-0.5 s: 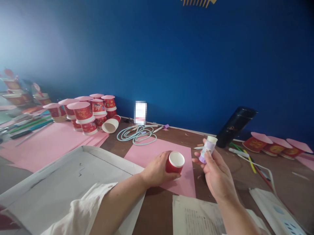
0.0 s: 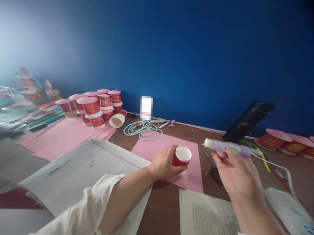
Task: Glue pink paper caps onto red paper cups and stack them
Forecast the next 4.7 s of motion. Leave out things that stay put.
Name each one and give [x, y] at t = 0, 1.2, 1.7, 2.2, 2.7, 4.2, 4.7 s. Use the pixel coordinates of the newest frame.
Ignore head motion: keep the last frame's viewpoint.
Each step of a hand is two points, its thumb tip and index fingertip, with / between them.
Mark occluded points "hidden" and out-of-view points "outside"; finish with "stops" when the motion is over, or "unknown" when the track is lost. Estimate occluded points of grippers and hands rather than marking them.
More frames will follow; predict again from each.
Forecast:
purple glue stick: [228, 148] [201, 144] [192, 146] [187, 144] [190, 146] [201, 144] [191, 148]
right hand: [226, 148]/[227, 149] [196, 149]/[201, 136] [188, 151]/[191, 137] [185, 149]/[188, 138] [186, 151]/[188, 141] [197, 147]/[202, 136] [187, 154]/[189, 143]

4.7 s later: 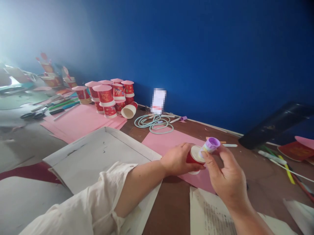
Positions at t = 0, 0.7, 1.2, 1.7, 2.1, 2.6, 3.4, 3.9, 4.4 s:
purple glue stick: [210, 147] [205, 144] [222, 144] [208, 142] [212, 144] [224, 147] [220, 147] [217, 150] [231, 150]
left hand: [205, 170]/[197, 150] [205, 169]/[196, 151] [207, 173]/[196, 150] [206, 170]/[196, 152] [206, 171]/[196, 151] [206, 171]/[195, 150] [205, 170]/[194, 151] [204, 168]/[194, 151] [209, 172]/[195, 133]
right hand: [204, 153]/[207, 141] [203, 148]/[207, 138] [219, 145]/[223, 135] [203, 147]/[207, 135] [210, 146]/[211, 137] [228, 144]/[220, 145] [212, 149]/[215, 137] [214, 151]/[214, 140] [234, 148]/[232, 143]

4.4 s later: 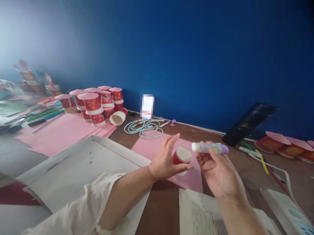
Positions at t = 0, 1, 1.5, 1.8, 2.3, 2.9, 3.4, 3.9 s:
purple glue stick: [210, 148] [195, 153] [195, 155] [195, 155] [193, 151] [196, 152] [227, 151] [203, 150]
left hand: [193, 171]/[180, 135] [188, 159]/[182, 150] [190, 161]/[183, 151] [193, 159]/[182, 151] [187, 151]/[177, 150] [189, 154]/[179, 152] [194, 165]/[175, 133] [191, 167]/[182, 150]
right hand: [212, 147]/[211, 142] [210, 155]/[205, 143] [208, 156]/[202, 149] [211, 154]/[202, 157] [209, 156]/[207, 147] [225, 161]/[201, 148] [215, 150]/[214, 144] [194, 156]/[197, 150]

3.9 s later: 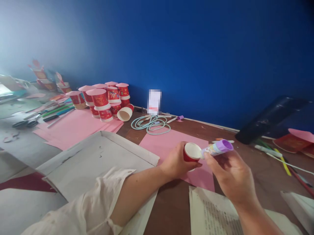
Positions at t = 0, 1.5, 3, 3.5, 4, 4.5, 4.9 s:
purple glue stick: [216, 148] [227, 142] [221, 143] [216, 143] [217, 143] [221, 143] [217, 142]
left hand: [202, 166]/[192, 147] [200, 173]/[184, 135] [201, 175]/[182, 136] [196, 170]/[185, 137] [202, 178]/[189, 138] [199, 174]/[185, 136] [195, 167]/[186, 145]
right hand: [206, 154]/[210, 147] [219, 144]/[216, 140] [214, 145]/[212, 141] [209, 144]/[208, 146] [208, 145]/[207, 144] [213, 144]/[211, 143] [211, 145]/[208, 144]

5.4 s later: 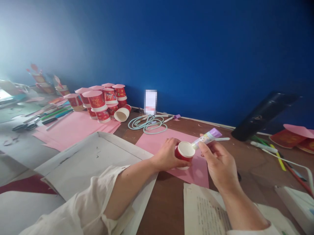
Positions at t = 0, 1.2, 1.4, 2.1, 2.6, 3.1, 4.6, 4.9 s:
purple glue stick: [207, 138] [210, 137] [206, 136] [207, 138] [211, 136] [213, 137] [211, 135] [194, 139]
left hand: [192, 165]/[181, 146] [193, 168]/[180, 141] [191, 165]/[182, 145] [191, 164]/[182, 145] [192, 171]/[183, 147] [190, 170]/[185, 141] [191, 166]/[185, 149] [192, 165]/[184, 152]
right hand: [201, 142]/[200, 138] [204, 141]/[203, 135] [200, 142]/[200, 135] [201, 143]/[200, 137] [203, 141]/[203, 132] [208, 142]/[206, 136] [205, 140]/[205, 132] [191, 147]/[193, 141]

